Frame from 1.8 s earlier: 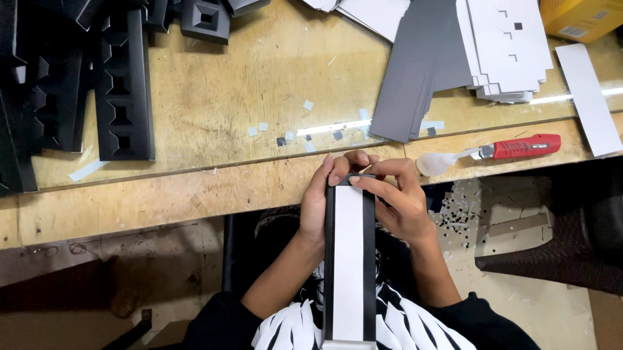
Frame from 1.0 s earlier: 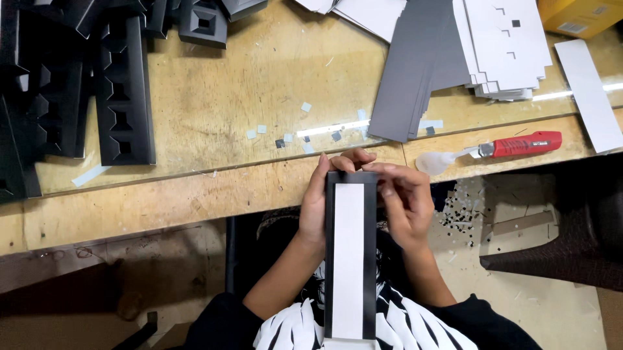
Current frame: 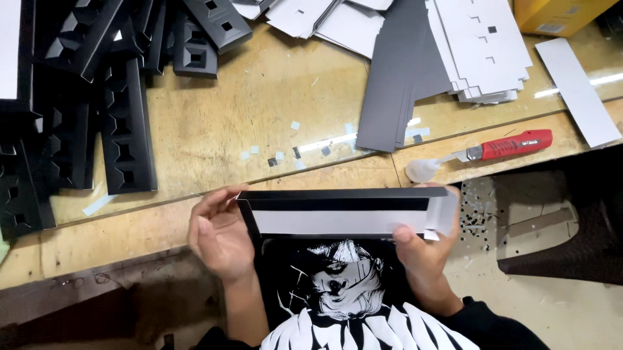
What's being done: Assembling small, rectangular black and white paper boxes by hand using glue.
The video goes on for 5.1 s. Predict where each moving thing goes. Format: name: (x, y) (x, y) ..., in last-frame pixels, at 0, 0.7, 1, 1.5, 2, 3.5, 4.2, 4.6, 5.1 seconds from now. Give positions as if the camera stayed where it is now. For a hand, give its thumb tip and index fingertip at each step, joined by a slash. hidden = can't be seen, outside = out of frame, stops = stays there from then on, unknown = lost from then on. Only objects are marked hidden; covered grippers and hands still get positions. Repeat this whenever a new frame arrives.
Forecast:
long black paper box with white strip and square cutouts: (346, 214) (352, 242) (345, 253) (346, 263) (348, 266) (331, 277) (324, 286) (333, 283) (333, 280)
small translucent glue bottle: (423, 169) (423, 169) (423, 169) (423, 169) (423, 169) (423, 169) (421, 168) (423, 201) (416, 227)
left hand: (205, 220)/(225, 196) (344, 217)/(326, 171) (331, 214)/(317, 173) (325, 202)/(337, 187) (329, 195)/(316, 177) (296, 183)/(319, 170) (293, 196)/(304, 219) (305, 198)/(318, 216) (302, 202)/(321, 209)
right hand: (398, 229)/(425, 193) (365, 173)/(362, 150) (361, 190)/(368, 164) (376, 195)/(343, 184) (360, 192)/(366, 189) (342, 192)/(355, 192) (403, 166)/(465, 150) (414, 212)/(428, 184) (396, 225)/(401, 211)

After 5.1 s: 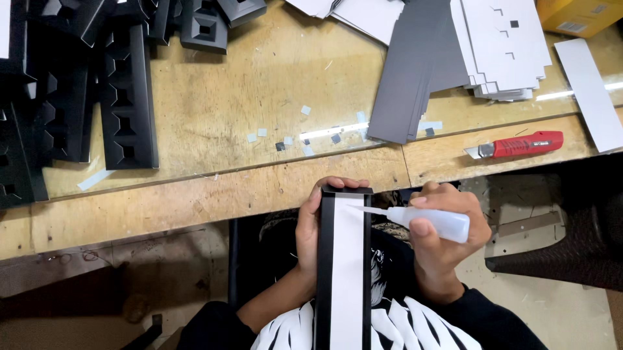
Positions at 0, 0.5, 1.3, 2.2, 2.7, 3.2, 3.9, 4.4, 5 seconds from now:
small translucent glue bottle: (433, 223) (409, 207) (433, 209) (441, 210) (471, 221) (508, 219) (467, 172) (440, 164) (431, 163)
left hand: (316, 192)/(335, 199) (315, 192)/(339, 191) (312, 192)/(335, 199) (313, 184)/(326, 209) (317, 175)/(322, 208) (330, 159)/(320, 202) (332, 161)/(321, 205) (323, 159)/(322, 194) (320, 159)/(325, 191)
right hand: (417, 220)/(420, 206) (390, 201)/(398, 191) (416, 201)/(421, 194) (426, 203)/(429, 194) (467, 211)/(462, 207) (516, 212)/(504, 204) (469, 180)/(488, 166) (426, 168)/(448, 150) (418, 163)/(440, 152)

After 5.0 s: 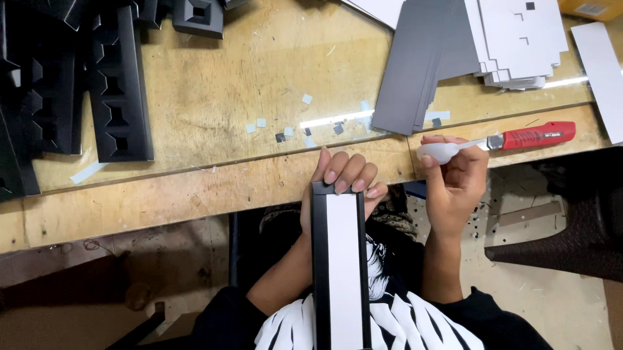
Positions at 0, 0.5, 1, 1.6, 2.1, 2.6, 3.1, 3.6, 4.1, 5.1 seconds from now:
long black paper box with white strip and square cutouts: (341, 266) (342, 258) (328, 197) (308, 180) (310, 179) (314, 179) (315, 178) (313, 182) (317, 185) (298, 170)
left hand: (323, 148)/(328, 182) (297, 161)/(335, 163) (328, 203)/(318, 171) (285, 169)/(321, 142) (285, 166)/(320, 140) (295, 165)/(309, 132) (291, 165)/(301, 133) (289, 167)/(296, 136) (292, 171)/(299, 143) (265, 154)/(313, 137)
right hand: (426, 153)/(449, 141) (416, 155)/(454, 136) (412, 164)/(465, 138) (320, 177)/(316, 164) (317, 169)/(313, 163) (323, 145)/(320, 132) (324, 143)/(321, 127) (323, 142)/(321, 123) (326, 146)/(324, 140) (322, 208)/(321, 203)

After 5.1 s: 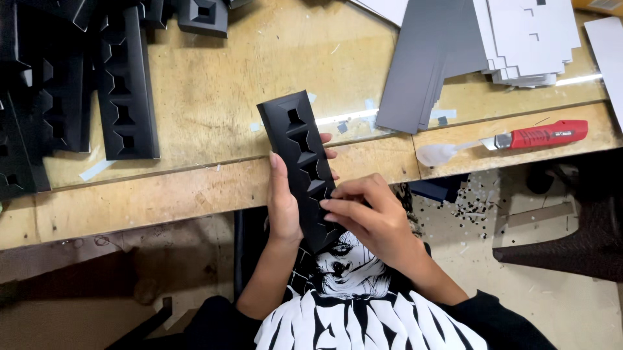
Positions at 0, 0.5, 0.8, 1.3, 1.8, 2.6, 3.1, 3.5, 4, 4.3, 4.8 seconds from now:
long black paper box with white strip and square cutouts: (303, 169) (302, 169) (300, 168) (299, 167) (303, 171) (331, 177) (357, 140) (345, 150) (369, 160) (377, 149) (353, 169)
left hand: (269, 153)/(318, 136) (271, 155)/(312, 136) (266, 153)/(315, 134) (269, 153)/(311, 134) (277, 169)/(302, 138) (316, 183)/(330, 144) (349, 181)/(327, 137) (344, 172)/(314, 130) (357, 196)/(337, 143) (356, 202)/(342, 148) (343, 183)/(322, 131)
right hand: (326, 207)/(325, 203) (326, 209)/(320, 208) (328, 236)/(328, 230) (329, 231)/(331, 231) (337, 221)/(349, 191) (343, 205)/(345, 180) (367, 187)/(392, 147) (355, 194)/(374, 156) (376, 168)/(396, 138) (383, 161)/(407, 125) (361, 183)/(381, 140)

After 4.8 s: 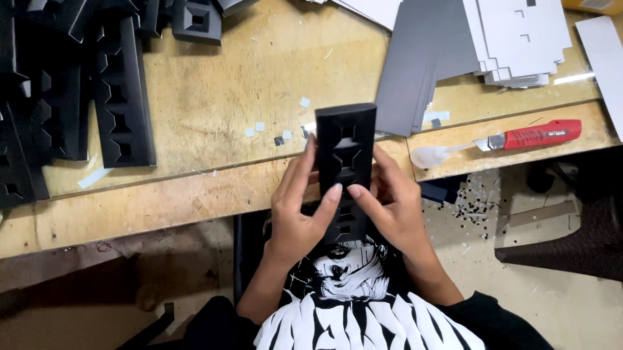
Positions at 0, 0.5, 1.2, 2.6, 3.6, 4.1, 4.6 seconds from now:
long black paper box with white strip and square cutouts: (345, 173) (340, 189) (339, 200) (322, 233) (320, 244) (317, 167) hidden
left hand: (334, 187)/(311, 137) (335, 179)/(314, 142) (337, 175)/(332, 154) (324, 209)/(296, 161) (321, 220)/(299, 178) (323, 227)/(267, 162) unknown
right hand: (354, 187)/(372, 144) (354, 179)/(375, 141) (352, 178)/(354, 150) (334, 172)/(330, 153) (328, 179)/(323, 171) (337, 204)/(345, 160) (394, 212)/(384, 204)

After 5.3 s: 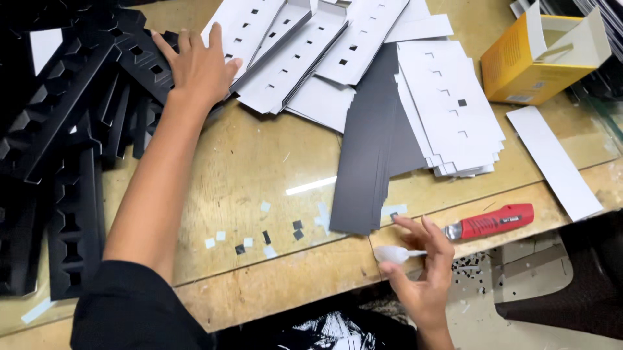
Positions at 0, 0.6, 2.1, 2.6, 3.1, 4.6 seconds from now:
small translucent glue bottle: (392, 255) (400, 254) (323, 256) (319, 263) (325, 265) (347, 240)
unfolded black and white box blank with square cutouts: (243, 27) (259, 27) (253, 163) (251, 171) (250, 171) (263, 166)
left hand: (239, 61)/(215, 25) (206, 36)/(214, 18) (214, 202)/(212, 193) (213, 214)/(209, 195) stops
right hand: (383, 263)/(424, 220) (387, 249)/(396, 229) (305, 261)/(317, 236) (303, 262)/(316, 245) (308, 261)/(323, 247) (329, 228)/(355, 227)

